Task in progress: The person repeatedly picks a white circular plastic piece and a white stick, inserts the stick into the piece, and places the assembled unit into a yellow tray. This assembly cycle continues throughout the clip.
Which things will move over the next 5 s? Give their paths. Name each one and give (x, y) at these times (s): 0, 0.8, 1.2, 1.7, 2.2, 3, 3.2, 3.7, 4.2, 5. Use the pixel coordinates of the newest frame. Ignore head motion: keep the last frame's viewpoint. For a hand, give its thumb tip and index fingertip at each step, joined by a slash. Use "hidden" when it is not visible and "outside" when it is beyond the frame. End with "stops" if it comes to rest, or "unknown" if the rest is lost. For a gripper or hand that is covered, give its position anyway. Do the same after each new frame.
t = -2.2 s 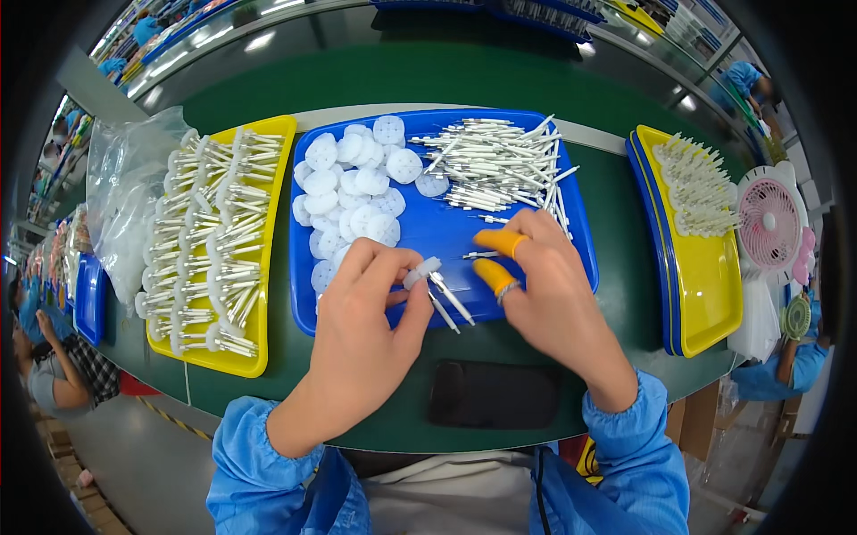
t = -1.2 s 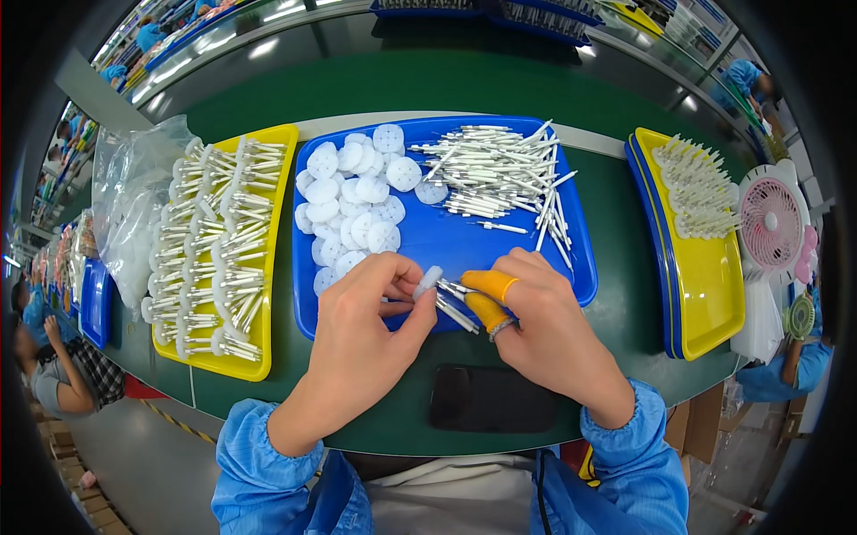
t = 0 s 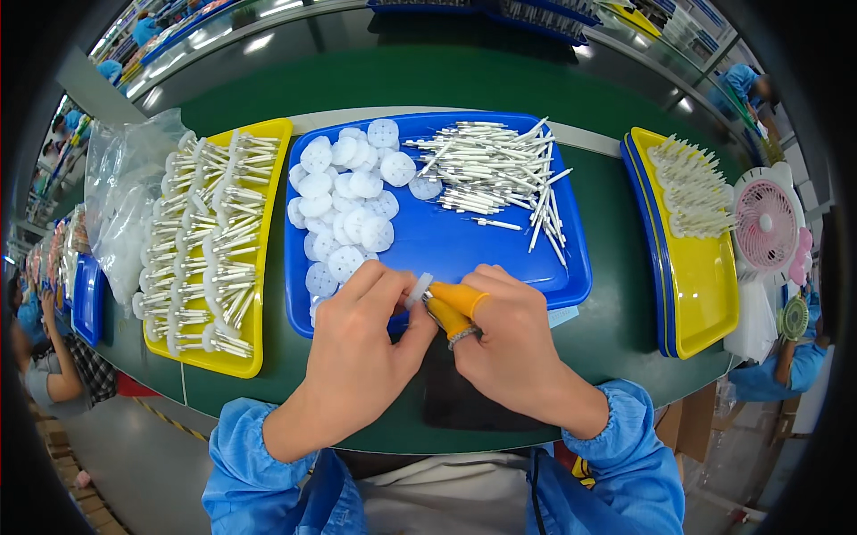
white plastic disc: (419, 290) (185, 168) hidden hidden hidden hidden hidden hidden hidden hidden
white plastic disc: hidden hidden hidden (388, 173) (349, 257) (440, 276) (432, 271) (437, 284) (432, 277) (422, 276)
white metal-tipped stick: (498, 223) (484, 247) (482, 256) (488, 251) (468, 277) (462, 287) (464, 283) (459, 290) (458, 308) (454, 300)
left hand: (411, 309)/(412, 293) (187, 170)/(177, 171) (349, 182)/(340, 164) (387, 190)/(380, 169) (359, 272)/(345, 245) (438, 289)/(435, 271) (432, 284)/(428, 266) (436, 300)/(433, 283) (421, 293)/(427, 277) (423, 285)/(421, 269)
right hand: (458, 332)/(442, 315) (508, 262)/(503, 246) (500, 277)/(485, 249) (505, 277)/(487, 242) (491, 301)/(467, 265) (486, 337)/(476, 305) (492, 333)/(482, 302) (481, 344)/(470, 312) (494, 299)/(478, 273) (516, 277)/(506, 257)

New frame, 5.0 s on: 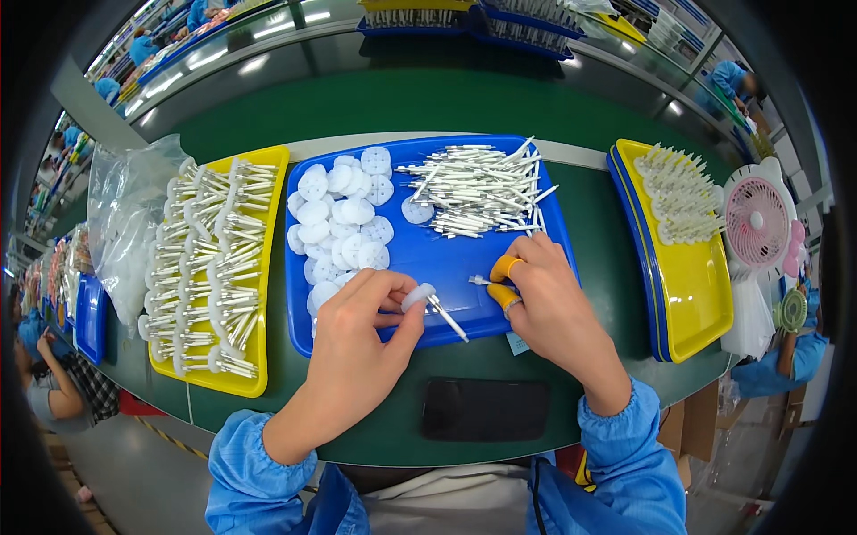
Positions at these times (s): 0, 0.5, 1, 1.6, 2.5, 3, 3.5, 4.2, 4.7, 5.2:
white metal-tipped stick: (447, 318) (448, 339) (450, 317) hidden hidden hidden hidden hidden hidden hidden
white metal-tipped stick: (482, 281) (444, 315) (455, 309) (444, 317) (445, 321) hidden hidden hidden hidden hidden
white metal-tipped stick: hidden hidden hidden hidden (455, 235) (442, 317) (445, 310) (443, 323) (448, 319) (444, 326)
white metal-tipped stick: hidden hidden hidden hidden hidden (471, 250) (471, 250) (471, 250) (451, 297) (447, 304)
left hand: (419, 305)/(416, 290) (419, 311)/(428, 293) (422, 313)/(414, 300) (429, 319)/(424, 306) (415, 305)/(413, 291) (421, 310)/(421, 295) (426, 322)/(418, 306) (415, 317)/(411, 294) (412, 307)/(405, 291) (418, 309)/(413, 294)
right hand: (509, 293)/(498, 274) (488, 348)/(455, 317) (492, 345)/(462, 310) (470, 355)/(455, 332) (475, 249)/(467, 235) (485, 351)/(446, 315) (477, 347)/(459, 320) (467, 320)/(448, 300) (483, 319)/(457, 283) (482, 336)/(459, 307)

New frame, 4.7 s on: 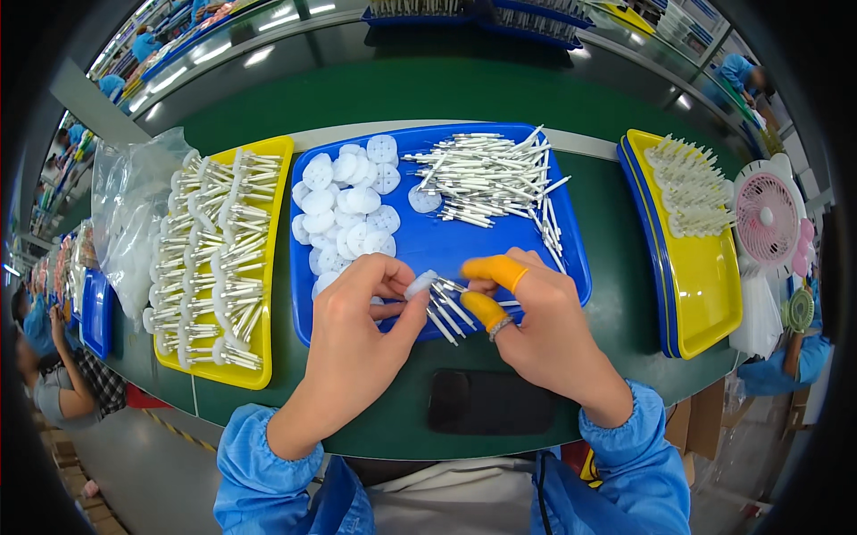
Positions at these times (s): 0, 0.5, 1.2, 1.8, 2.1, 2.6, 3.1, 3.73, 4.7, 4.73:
white plastic disc: (420, 284) (423, 284) (433, 296) (310, 235) (168, 249) hidden hidden hidden hidden hidden
white plastic disc: (424, 198) (424, 198) (424, 198) (424, 198) (424, 198) (424, 198) (414, 195) (410, 265) (440, 297) (439, 296)
white metal-tipped stick: (458, 286) (454, 293) (444, 303) hidden hidden hidden hidden hidden hidden hidden
white metal-tipped stick: hidden hidden hidden (507, 289) (502, 278) (492, 267) (474, 272) (473, 288) (456, 303) (455, 305)
left hand: (419, 296)/(411, 280) (424, 298)/(419, 283) (431, 315)/(426, 299) (312, 242)/(300, 231) (174, 243)/(167, 243) (333, 210)/(322, 189) (408, 204)/(411, 162) (404, 278)/(406, 262) (432, 309)/(431, 295) (433, 310)/(432, 296)
right hand: (491, 309)/(465, 272) (490, 326)/(467, 296) (474, 331)/(450, 309) (525, 289)/(520, 276) (515, 285)/(516, 274) (510, 284)/(494, 260) (506, 299)/(479, 271) (493, 314)/(472, 279) (490, 348)/(472, 313) (488, 350)/(471, 316)

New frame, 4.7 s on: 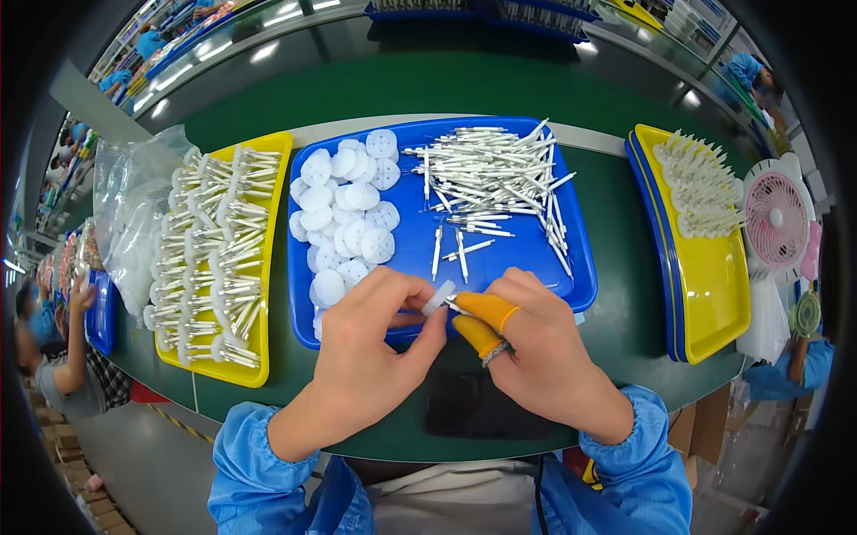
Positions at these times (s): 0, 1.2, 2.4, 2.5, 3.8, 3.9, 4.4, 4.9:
white plastic disc: (438, 297) (393, 268) (420, 290) (419, 288) (421, 289) (421, 289) (421, 288) (431, 298)
white metal-tipped stick: (455, 306) (432, 300) (446, 300) (443, 296) (454, 322) (457, 318) (451, 320) (462, 338)
white metal-tipped stick: hidden (454, 276) (451, 294) (446, 293) (447, 299) (448, 297) (456, 288) (451, 302)
left hand: (432, 311)/(431, 297) (396, 281)/(391, 264) (420, 302)/(410, 290) (421, 302)/(410, 290) (419, 305)/(408, 294) (420, 305)/(410, 294) (417, 303)/(410, 289) (426, 307)/(427, 294)
right hand: (488, 352)/(471, 318) (480, 315)/(459, 277) (488, 338)/(464, 300) (483, 341)/(460, 304) (489, 330)/(460, 298) (492, 330)/(462, 298) (493, 331)/(472, 300) (489, 334)/(460, 307)

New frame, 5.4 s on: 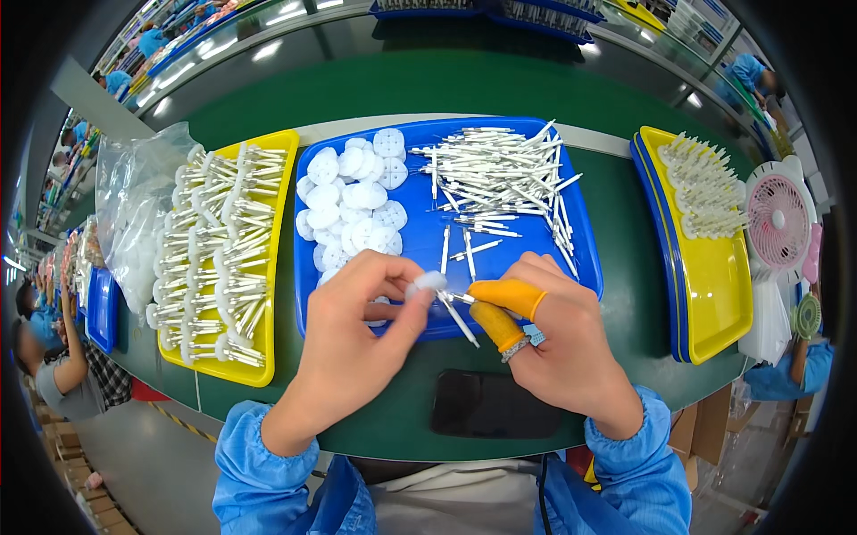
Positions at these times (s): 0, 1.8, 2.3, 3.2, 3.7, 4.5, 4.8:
white metal-tipped stick: (458, 320) (448, 332) (464, 324) (439, 316) (441, 342) (453, 326) (453, 330)
white metal-tipped stick: (463, 298) (458, 326) (454, 319) (448, 306) (453, 334) hidden hidden
white metal-tipped stick: hidden (462, 301) (460, 297) (455, 301) (467, 329) hidden hidden
white metal-tipped stick: hidden hidden hidden (473, 264) (458, 303) stops
right hand: (501, 336)/(475, 303) (494, 330)/(466, 292) (501, 335)/(470, 300) (502, 276)/(489, 259) (489, 327)/(464, 294) (494, 336)/(470, 299) (495, 338)/(466, 302)

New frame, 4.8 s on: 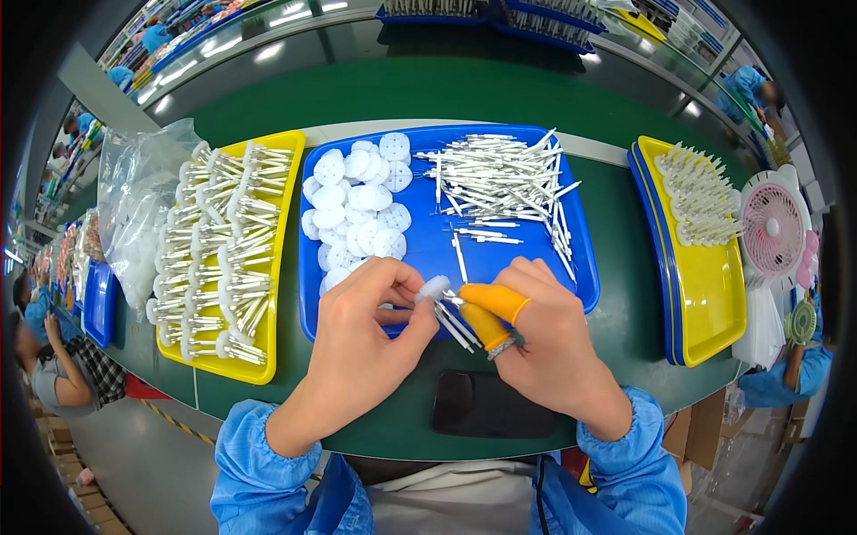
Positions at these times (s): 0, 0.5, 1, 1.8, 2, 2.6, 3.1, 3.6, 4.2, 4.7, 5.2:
white plastic disc: (433, 289) (433, 292) (438, 301) (184, 266) hidden hidden hidden hidden hidden hidden hidden
white plastic disc: hidden hidden hidden hidden hidden (392, 225) (443, 285) (440, 290) (439, 290) (443, 300) (434, 279)
white metal-tipped stick: hidden hidden hidden (477, 254) (491, 263) (488, 264) (478, 289) (465, 297) (464, 296) (457, 307) (463, 302)
left hand: (423, 301)/(418, 290) (429, 307)/(424, 296) (429, 320)/(432, 304) (190, 258)/(183, 259) (195, 257)/(183, 255) (391, 254)/(394, 229) (447, 286)/(448, 270) (442, 302)/(436, 287) (441, 303)/(433, 291) (442, 315)/(440, 297) (427, 290)/(431, 276)
right hand: (495, 339)/(467, 303) (494, 336)/(471, 305) (476, 346)/(458, 323) (499, 273)/(497, 258) (503, 286)/(493, 261) (515, 297)/(493, 259) (502, 327)/(478, 284) (503, 339)/(483, 304) (502, 336)/(480, 304) (488, 351)/(483, 333) (498, 282)/(485, 266)

